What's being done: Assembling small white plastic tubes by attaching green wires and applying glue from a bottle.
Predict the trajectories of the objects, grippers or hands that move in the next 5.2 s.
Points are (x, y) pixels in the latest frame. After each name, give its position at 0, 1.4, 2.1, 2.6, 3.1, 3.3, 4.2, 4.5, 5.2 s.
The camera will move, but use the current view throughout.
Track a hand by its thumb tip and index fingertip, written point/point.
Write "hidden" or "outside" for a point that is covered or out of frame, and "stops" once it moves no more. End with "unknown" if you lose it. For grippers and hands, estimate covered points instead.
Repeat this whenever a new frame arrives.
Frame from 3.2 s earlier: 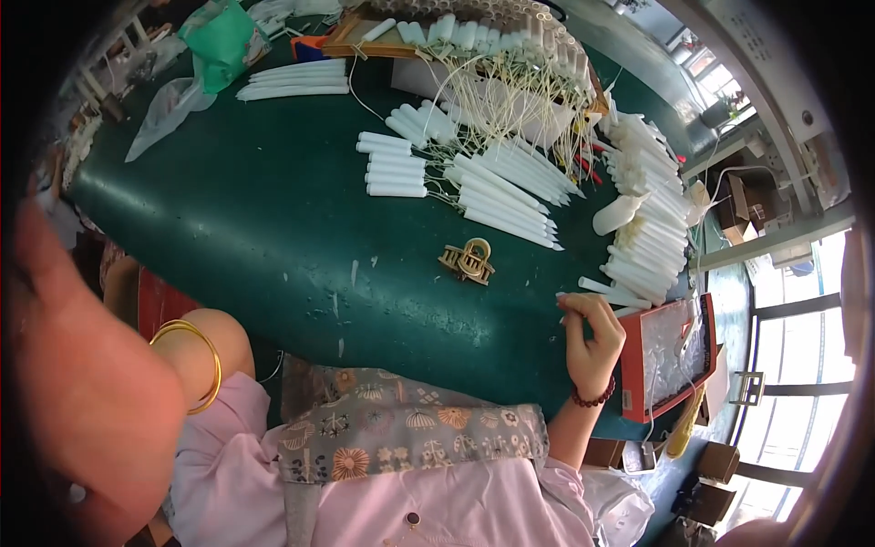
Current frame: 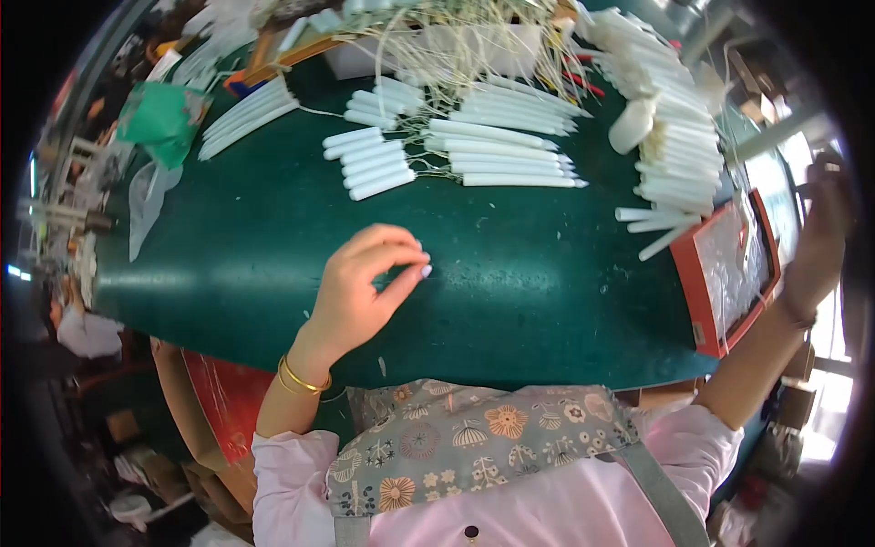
bunch of wired white LED candles: (503, 164) (488, 223) (443, 91) (596, 127) (395, 278) (399, 275) (393, 282) stops
bunch of wired white LED candles: (509, 120) (509, 120) (509, 120) (509, 120) (509, 120) (509, 120) (489, 197) (497, 182) (395, 93)
white LED candle with flame tip: hidden hidden hidden hidden (381, 296) (390, 310) stops
left hand: (416, 272)/(411, 262) (485, 254)/(498, 186) (496, 75)/(490, 31) outside (308, 266)/(283, 246) (341, 230)/(321, 192) (495, 209)/(522, 181) (526, 187)/(547, 158) (286, 1)/outside

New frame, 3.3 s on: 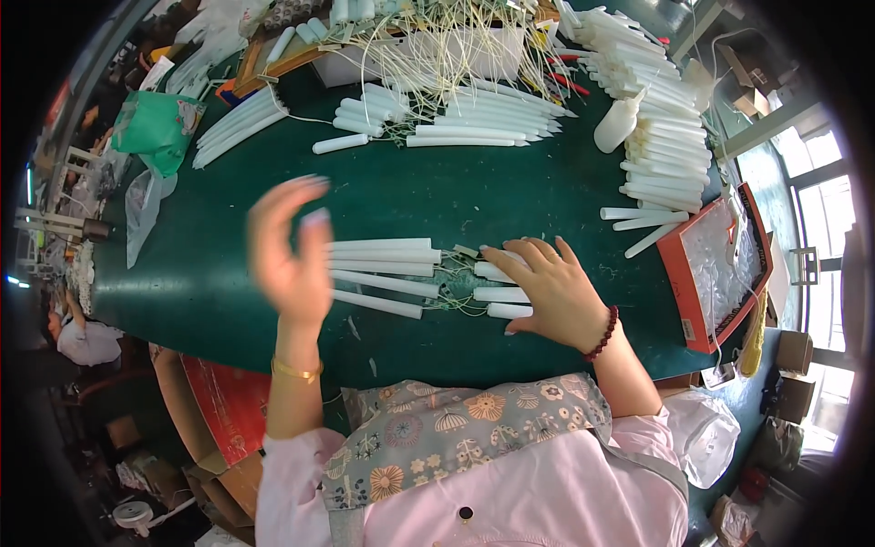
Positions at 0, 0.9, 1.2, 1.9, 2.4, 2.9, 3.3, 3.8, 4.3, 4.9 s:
bunch of wired white LED candles: (386, 269) (395, 300) stops
bunch of wired white LED candles: (472, 131) (476, 190) (486, 175) (371, 91) (391, 209) (391, 213) (382, 249) (374, 246) (383, 246) (374, 245)
short white battery tube: (510, 312) (512, 345) stops
left hand: (328, 226)/(308, 188) (483, 202)/(510, 173) (514, 180)/(535, 150) (261, 6)/outside (322, 175)/(323, 156) (424, 211)/(427, 179) (408, 255)/(410, 239) (413, 248)/(410, 240) (428, 253)/(421, 237) (419, 255)/(408, 241)
right hand: (513, 322)/(489, 248) (571, 223)/(563, 202) (558, 164)/(540, 146) (423, 225)/(429, 143) (514, 228)/(480, 178) (525, 212)/(512, 195) (530, 259)/(528, 247) (553, 274)/(553, 255) (547, 250)/(545, 228) (528, 237)/(526, 220)

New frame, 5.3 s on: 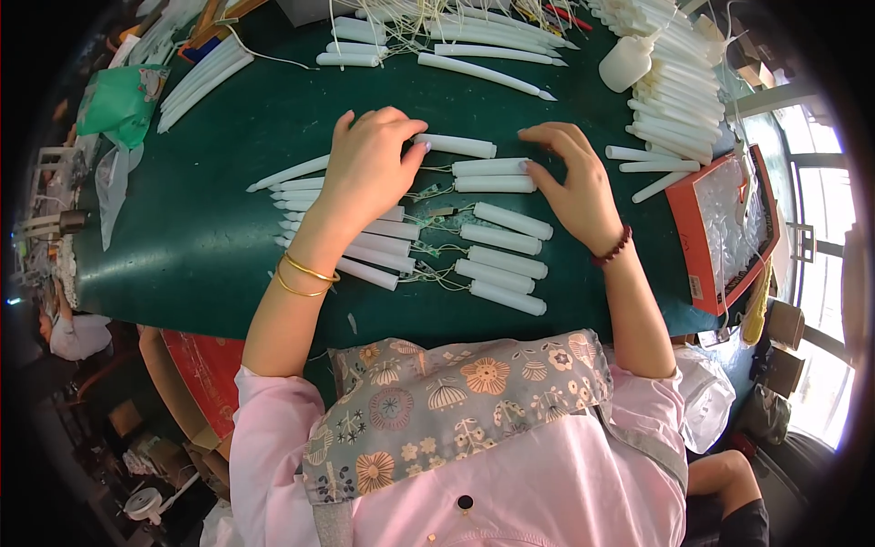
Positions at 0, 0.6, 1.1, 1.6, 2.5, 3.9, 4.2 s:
white glue bottle with yellow label: (626, 63) (626, 63) (626, 63) (626, 63) (626, 63) (465, 149) (458, 141)
bunch of wired white LED candles: (369, 246) (369, 246) (358, 244) (355, 235) stops
bunch of wired white LED candles: (328, 182) (352, 177) (350, 181) stops
short white battery tube: (507, 298) (507, 298) (503, 276) stops
left hand: (419, 146)/(417, 134) (496, 277)/(518, 211) (477, 274)/(479, 191) (453, 227)/(469, 171) (472, 157)/(488, 147) (518, 197)/(545, 152) (497, 188)/(521, 141)
right hand: (531, 169)/(525, 142) (576, 217)/(585, 172) (594, 223)/(592, 176) (556, 206)/(568, 155) (624, 48)/(660, 36) (584, 231)/(585, 226) (569, 222)/(568, 216)

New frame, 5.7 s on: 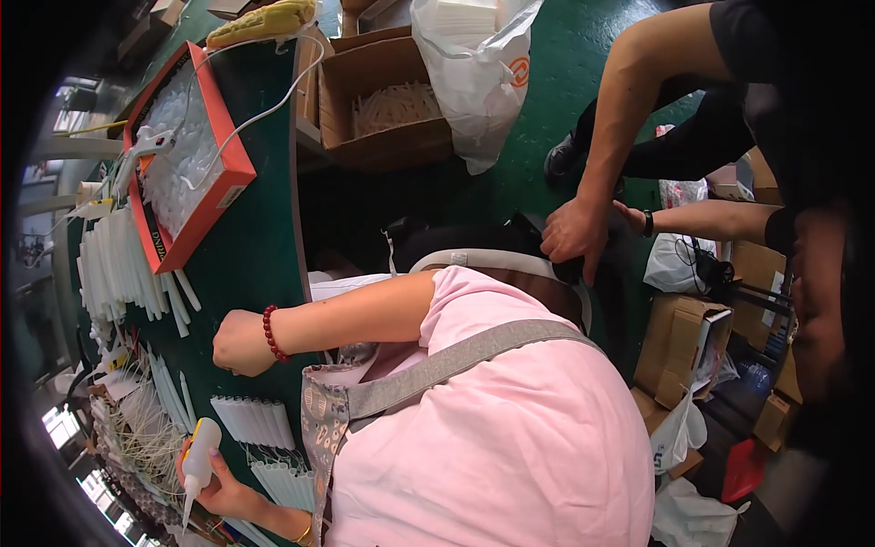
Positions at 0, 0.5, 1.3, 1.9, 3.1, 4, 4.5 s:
white glue bottle with yellow label: (201, 454) (193, 447) (198, 449) (244, 341) (210, 373) (217, 379) (201, 381)
left hand: (206, 449)/(184, 445) (198, 441)/(175, 436) (203, 443)/(178, 441) (225, 423)/(184, 431) (338, 428)/(310, 421) stops
right hand: (237, 369)/(239, 361) (243, 373)/(243, 362) (243, 371)/(242, 360) (176, 394)/(202, 411) (202, 451)/(213, 433) (209, 453)/(218, 434) (200, 461)/(206, 446)

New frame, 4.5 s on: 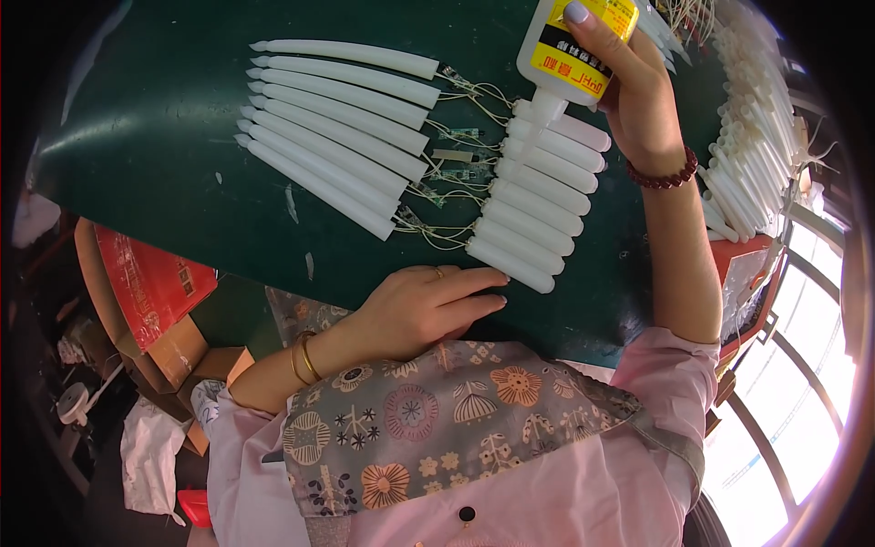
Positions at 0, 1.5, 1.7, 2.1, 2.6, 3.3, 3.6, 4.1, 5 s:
white glue bottle with yellow label: (577, 44) (605, 19) (621, 19) (623, 13) (656, 2) (665, 19) (661, 22) (711, 70) (734, 91)
white LED candle with flame tip: (317, 187) (317, 187) (317, 187) (317, 187) (317, 187) (317, 187) (317, 187) (317, 187) (302, 177)
left hand: (463, 319)/(495, 301) (465, 315)/(499, 300) (468, 315)/(501, 300) (468, 318)/(499, 299) (469, 316)/(497, 301) (469, 307)/(499, 302) (468, 306)/(499, 301) (466, 303)/(492, 300) (369, 239)/(385, 216)
right hand: (569, 9)/(547, 16) outside outside outside outside (669, 3)/(641, 9) (679, 12)/(647, 8) (717, 70)/(695, 45) (497, 268)/(496, 250)

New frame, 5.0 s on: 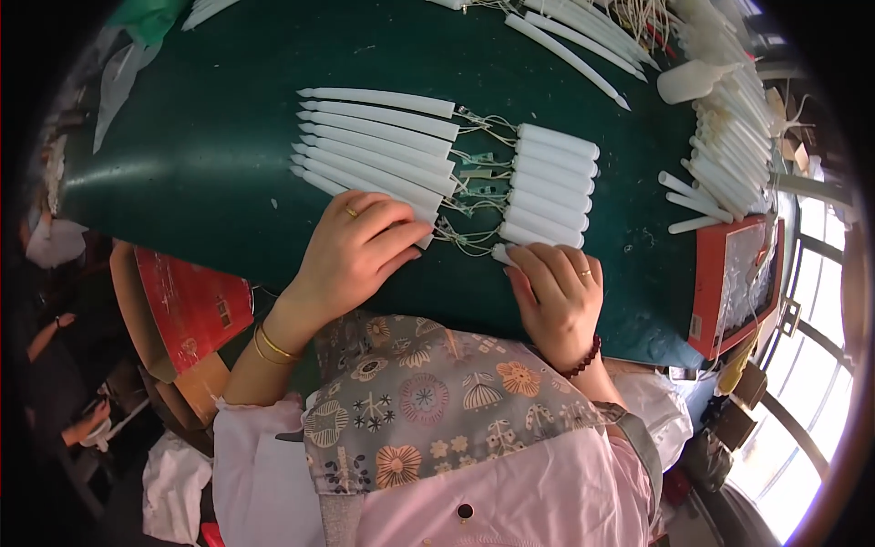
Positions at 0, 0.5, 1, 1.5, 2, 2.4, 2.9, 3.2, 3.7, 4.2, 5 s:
white LED candle with flame tip: (353, 201) (363, 194) (365, 187) (362, 240) (392, 243) (377, 230) (360, 236) (358, 236) (350, 220) (355, 243) (392, 269)
short white battery tube: (530, 265) (523, 245) (518, 233) (515, 249) (526, 246) (518, 275) (506, 279) (500, 277) (476, 289) (482, 285) (503, 297)
left hand: (411, 252)/(424, 229) (432, 219)/(433, 186) (435, 182)/(451, 161) (426, 219)/(452, 194) (448, 232)/(473, 203) (434, 262)/(464, 235) (426, 274)/(454, 245) (436, 278)/(454, 246) (447, 275)/(403, 252) (426, 266)/(408, 255) (430, 295)/(467, 250)
right hand: (519, 270)/(517, 252) (509, 249)/(501, 211) (487, 219)/(485, 168) (470, 237)/(457, 194) (480, 234)/(478, 219) (482, 278)/(486, 283) (467, 285)/(482, 290) (457, 280)/(469, 281) (500, 282)/(427, 271) (476, 290)/(465, 233) (497, 310)/(488, 269)

